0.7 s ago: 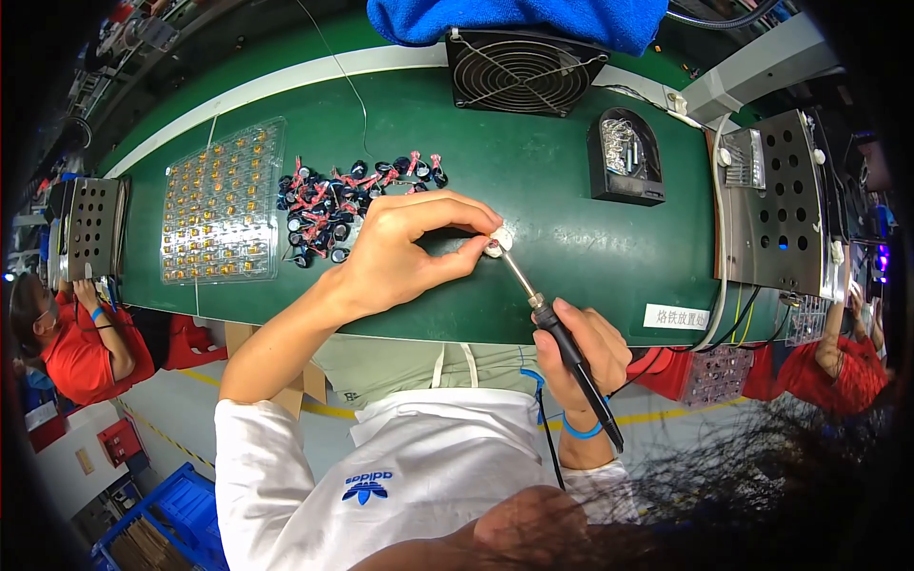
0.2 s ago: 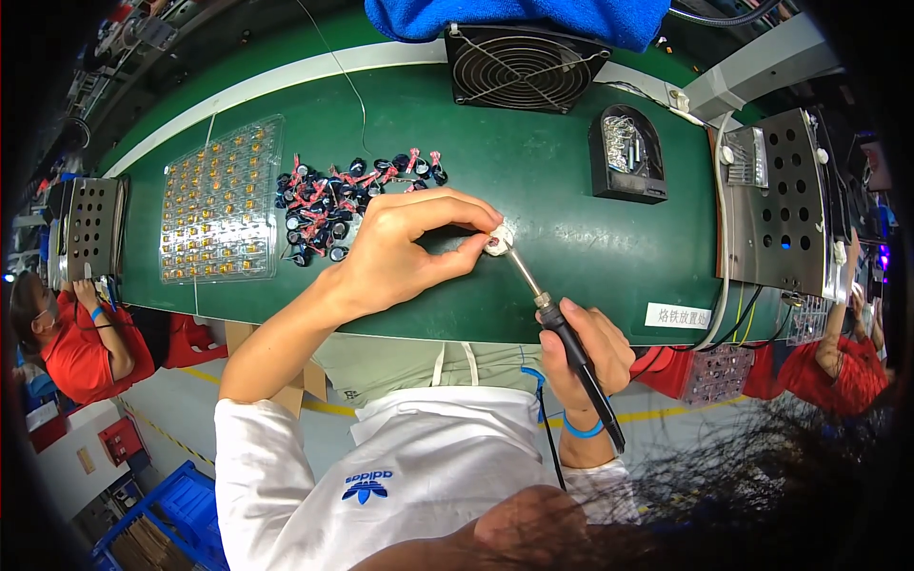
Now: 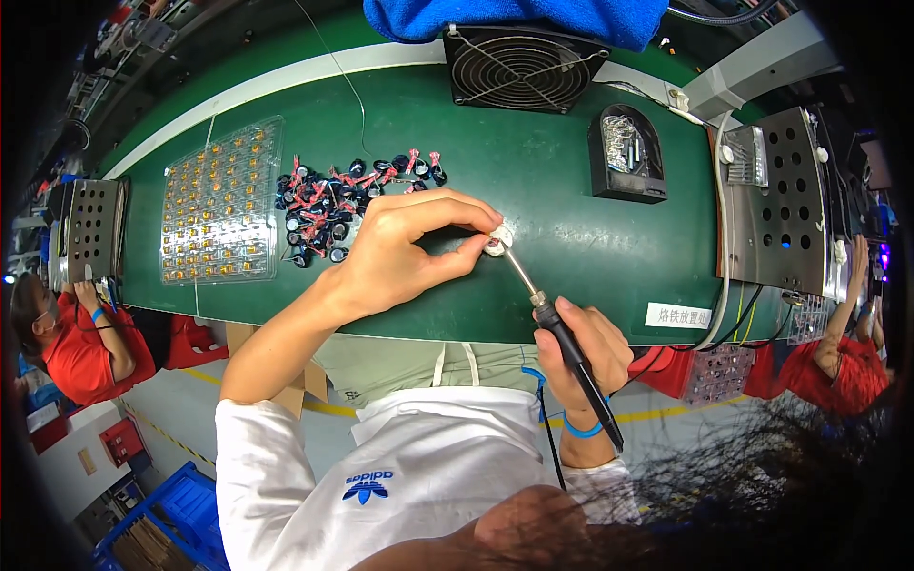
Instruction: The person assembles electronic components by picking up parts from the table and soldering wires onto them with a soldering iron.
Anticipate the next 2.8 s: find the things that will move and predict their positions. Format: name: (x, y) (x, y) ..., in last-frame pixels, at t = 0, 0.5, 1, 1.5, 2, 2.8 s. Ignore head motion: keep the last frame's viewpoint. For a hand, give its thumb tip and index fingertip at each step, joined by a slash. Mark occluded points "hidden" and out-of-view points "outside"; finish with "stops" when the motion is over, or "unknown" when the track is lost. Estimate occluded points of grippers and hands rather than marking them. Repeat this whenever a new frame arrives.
black-handled soldering iron: (556, 330) (557, 330) (554, 328) (556, 330) (640, 271) (610, 271)
left hand: (477, 243)/(492, 222) (476, 242)/(491, 222) (478, 242)/(492, 223) (480, 242)/(492, 223) (480, 245)/(485, 230) (289, 86)/(294, 71)
right hand: (538, 328)/(562, 296) (541, 329)/(564, 297) (535, 326)/(559, 294) (538, 328)/(561, 296) (615, 275)/(643, 243) (574, 262)/(591, 232)

